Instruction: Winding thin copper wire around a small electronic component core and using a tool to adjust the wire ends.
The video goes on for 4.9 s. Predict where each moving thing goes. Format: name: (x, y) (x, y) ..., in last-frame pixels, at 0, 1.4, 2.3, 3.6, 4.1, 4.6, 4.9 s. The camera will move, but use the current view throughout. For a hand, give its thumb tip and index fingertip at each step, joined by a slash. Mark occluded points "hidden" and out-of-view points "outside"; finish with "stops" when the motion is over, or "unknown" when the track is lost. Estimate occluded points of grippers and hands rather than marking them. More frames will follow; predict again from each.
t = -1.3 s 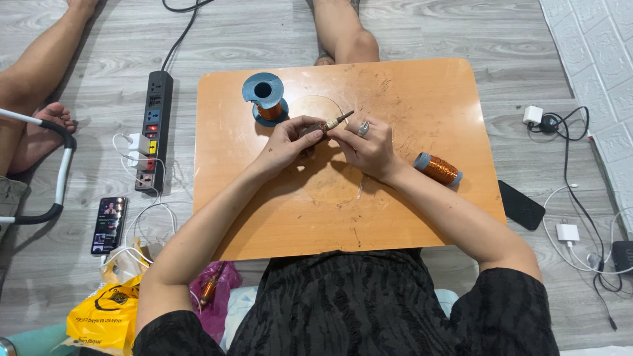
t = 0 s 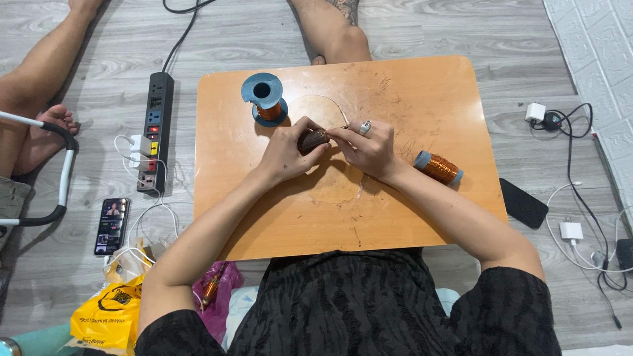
small motor armature with metal shaft: (315, 139) (319, 147) (321, 148) (323, 158) (312, 129) (313, 132) (313, 137)
left hand: (327, 148)/(322, 131) (328, 158)/(321, 140) (325, 157)/(323, 139) (323, 156)/(329, 145) (330, 139)/(314, 113) (327, 139)/(319, 119) (326, 142)/(319, 127)

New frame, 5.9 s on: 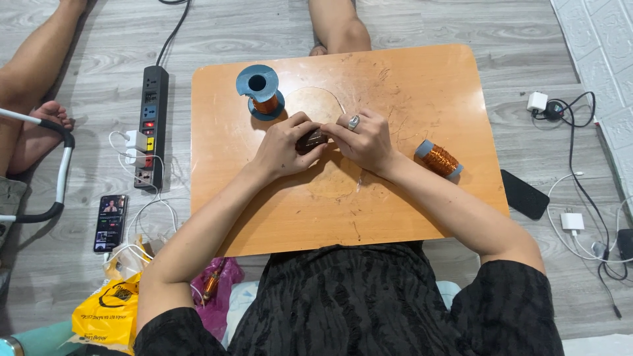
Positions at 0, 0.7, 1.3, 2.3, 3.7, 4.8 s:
small motor armature with metal shaft: (313, 140) (314, 142) (317, 145) (307, 127) (319, 140) (318, 136)
left hand: (324, 146)/(322, 129) (325, 151)/(324, 132) (326, 154)/(325, 133) (320, 133)/(317, 114) (325, 146)/(324, 126) (320, 142)/(317, 115)
right hand: (326, 128)/(326, 128) (326, 127)/(328, 125) (327, 121)/(328, 121) (369, 86)/(367, 86) (386, 100)/(390, 105) (437, 68)/(436, 73)

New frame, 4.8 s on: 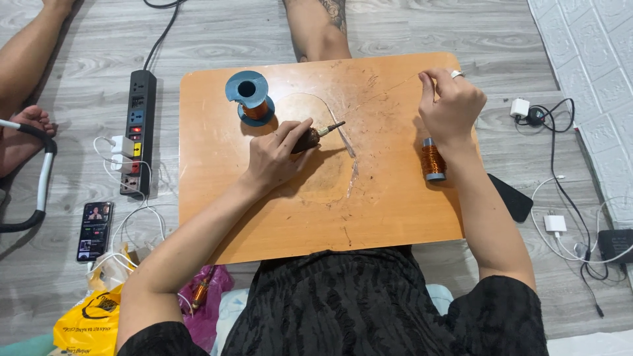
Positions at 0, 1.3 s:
small motor armature with metal shaft: (309, 138) (320, 153)
left hand: (311, 145)/(308, 118) (315, 153)/(321, 152)
right hand: (426, 72)/(425, 77) (331, 158)/(319, 134)

